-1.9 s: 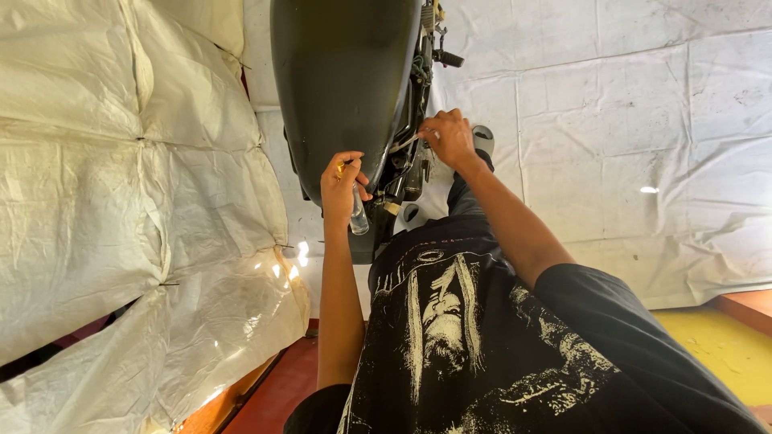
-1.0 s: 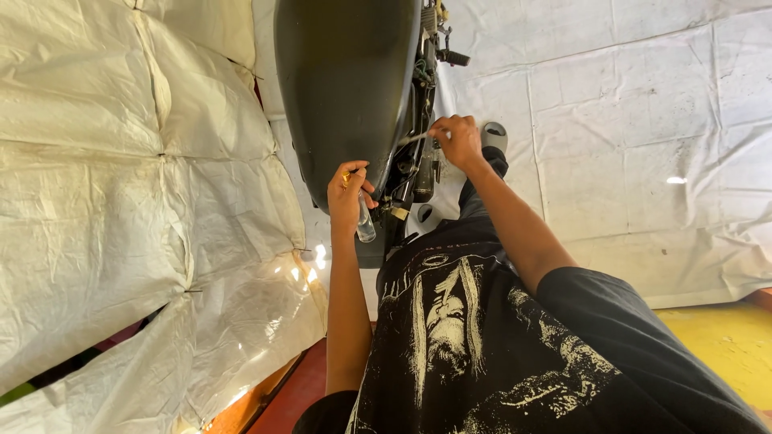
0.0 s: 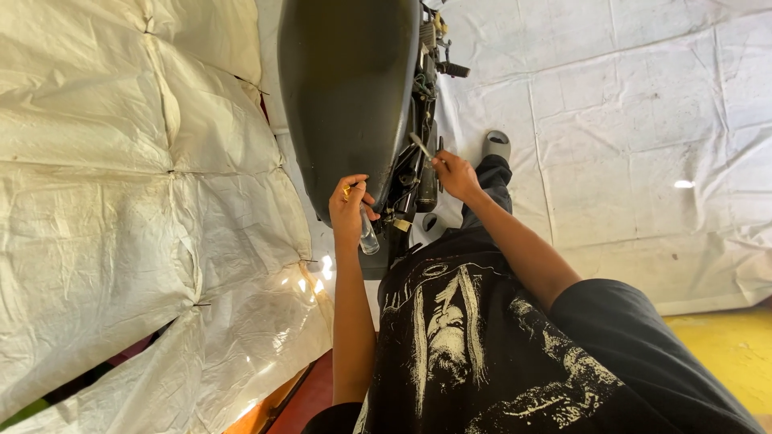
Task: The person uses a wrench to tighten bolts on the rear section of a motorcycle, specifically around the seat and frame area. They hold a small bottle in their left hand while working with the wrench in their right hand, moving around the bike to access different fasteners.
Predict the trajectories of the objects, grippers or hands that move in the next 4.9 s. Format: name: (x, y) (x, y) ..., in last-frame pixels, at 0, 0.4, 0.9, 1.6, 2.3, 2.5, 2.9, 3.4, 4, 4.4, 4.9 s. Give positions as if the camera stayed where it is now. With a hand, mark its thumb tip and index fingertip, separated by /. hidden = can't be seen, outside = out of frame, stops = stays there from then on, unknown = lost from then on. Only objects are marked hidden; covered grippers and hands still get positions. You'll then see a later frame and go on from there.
small clear spray bottle with gold top: (365, 227) (365, 221) (369, 209) (378, 196) (383, 191) (384, 191) (380, 192) (380, 193) (378, 195) (375, 197) (374, 210)
slim silver wrench-like tool: (422, 147) (426, 124) (427, 95) (438, 89) (435, 90) (439, 97) (437, 111) (438, 119) (436, 126) (436, 130) (434, 137)
left hand: (361, 185)/(365, 178) (358, 176)/(363, 172) (355, 167)/(357, 168) (354, 164)/(357, 167) (356, 157)/(360, 162) (356, 156)/(360, 161) (356, 157)/(359, 164) (356, 159)/(359, 165) (356, 161)/(358, 167) (356, 160)/(358, 167) (359, 167)/(362, 171)
right hand: (432, 159)/(432, 167) (437, 133)/(438, 143) (438, 102)/(440, 115) (452, 92)/(460, 98) (451, 94)/(460, 100) (450, 99)/(463, 107) (452, 109)/(462, 114) (454, 119)/(463, 121) (451, 123)/(456, 129) (453, 129)/(458, 134) (446, 144)/(453, 155)

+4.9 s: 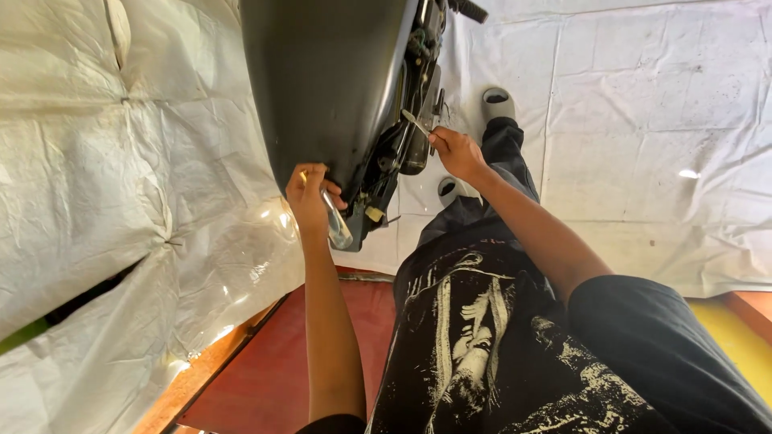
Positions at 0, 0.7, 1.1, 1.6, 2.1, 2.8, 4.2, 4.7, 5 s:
slim silver wrench-like tool: (417, 124) (409, 152) (402, 152) (424, 119) (417, 130) (425, 108) (421, 114) (426, 104) (418, 132)
right hand: (429, 136)/(435, 148) (424, 158)/(428, 163) (421, 157)/(423, 160) (435, 128)/(436, 134) (430, 132)/(431, 136) (430, 101)/(431, 108) (435, 109)/(431, 115) (441, 108)/(442, 119) (429, 139)/(427, 149)

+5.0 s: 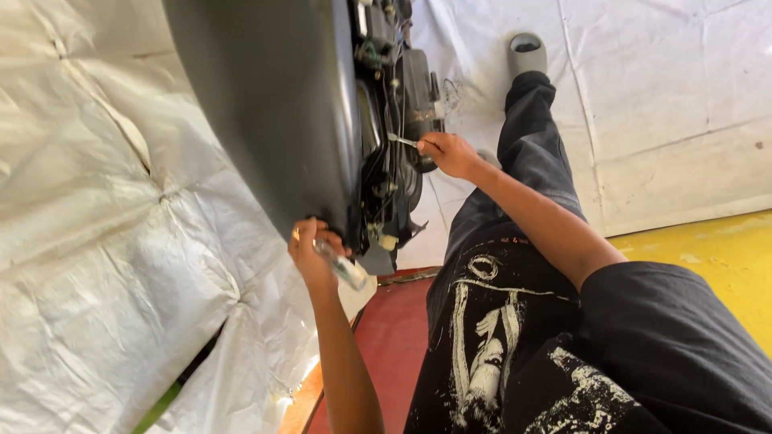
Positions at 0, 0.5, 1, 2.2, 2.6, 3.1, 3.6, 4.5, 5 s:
slim silver wrench-like tool: (404, 141) (405, 159) (404, 175) (402, 130) (401, 127) (408, 189) (401, 192) (393, 228) (401, 228)
right hand: (417, 144)/(420, 153) (415, 164)/(412, 176) (413, 178)/(416, 189) (407, 136)/(402, 154) (409, 141)/(405, 161) (415, 200)/(412, 215) (409, 205)/(403, 222) (404, 236)/(402, 253) (410, 241)/(405, 257)

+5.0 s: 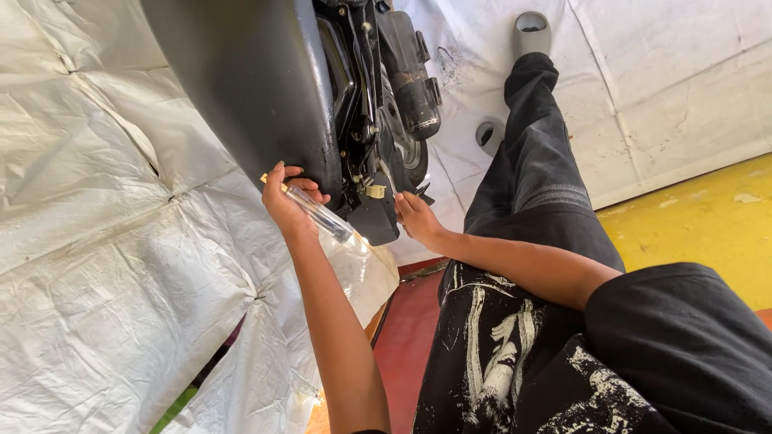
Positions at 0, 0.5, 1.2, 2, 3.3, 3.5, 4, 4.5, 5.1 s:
small clear spray bottle with gold top: (322, 216) (318, 213) (317, 208) (411, 46) (307, 98) (304, 98) (303, 93) stops
slim silver wrench-like tool: (388, 178) (386, 127) (389, 71) (503, 18) outside (377, 9) (368, 23) (366, 51) (373, 61)
left hand: (276, 167)/(291, 171) (278, 168)/(293, 172) (278, 177)/(292, 176) outside/(380, 6) (269, 80)/(278, 74) (269, 81)/(277, 75) (268, 78)/(275, 75) (264, 79)/(272, 76) (262, 72)/(268, 67)
right hand: (400, 192)/(396, 210) (396, 136)/(388, 152) (395, 89)/(389, 102) (524, 19)/(527, 43) outside (394, 7)/(391, 8) (377, 32)/(372, 44) (380, 63)/(376, 79) (390, 76)/(386, 90)

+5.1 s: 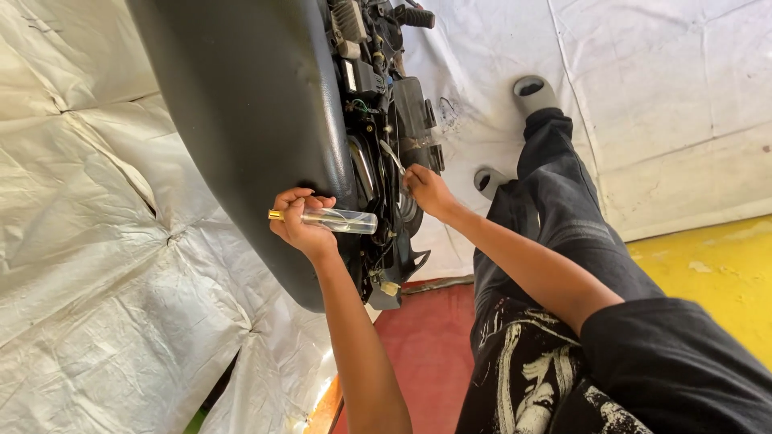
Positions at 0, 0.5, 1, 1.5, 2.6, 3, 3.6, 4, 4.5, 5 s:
slim silver wrench-like tool: (393, 158) (387, 126) (383, 127) (398, 104) (374, 118) (379, 115) (367, 83) (370, 84) (380, 79) (388, 116)
right hand: (409, 174)/(404, 185) (401, 133)/(402, 134) (395, 133)/(396, 136) (419, 120)/(414, 119) (400, 115)/(403, 126) (403, 106)/(412, 112) (390, 75)/(395, 83) (392, 71)/(397, 76) (394, 87)/(402, 99) (399, 124)/(401, 138)

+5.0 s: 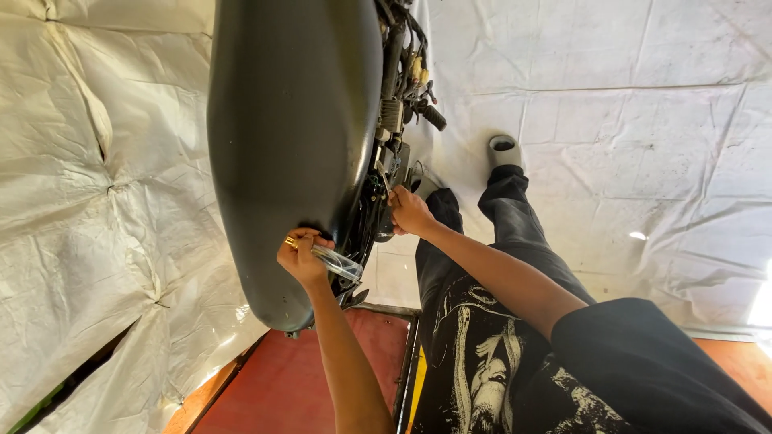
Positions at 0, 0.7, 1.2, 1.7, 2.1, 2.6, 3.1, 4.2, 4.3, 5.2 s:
small clear spray bottle with gold top: (332, 260) (332, 261) (333, 262) (333, 261) (334, 262) (333, 264) (331, 263) (379, 323) (382, 322) hidden
slim silver wrench-like tool: (386, 183) (390, 176) (394, 169) (392, 161) (390, 152) (391, 181) (389, 171) (388, 180) (391, 173) (541, 175)
left hand: (309, 237)/(314, 235) (309, 237)/(314, 235) (308, 237)/(313, 235) (310, 238)/(315, 236) (312, 239)/(317, 236) (314, 237)/(319, 236) (313, 238)/(318, 237) (333, 290)/(372, 304) (337, 290)/(378, 307) (379, 201)/(408, 227)
right hand: (392, 194)/(389, 203) (390, 188)/(387, 198) (394, 182)/(391, 194) (398, 175)/(393, 187) (396, 171)/(388, 180) (393, 195)/(383, 202) (394, 178)/(383, 188) (392, 187)/(383, 200) (392, 179)/(386, 193) (546, 184)/(541, 194)

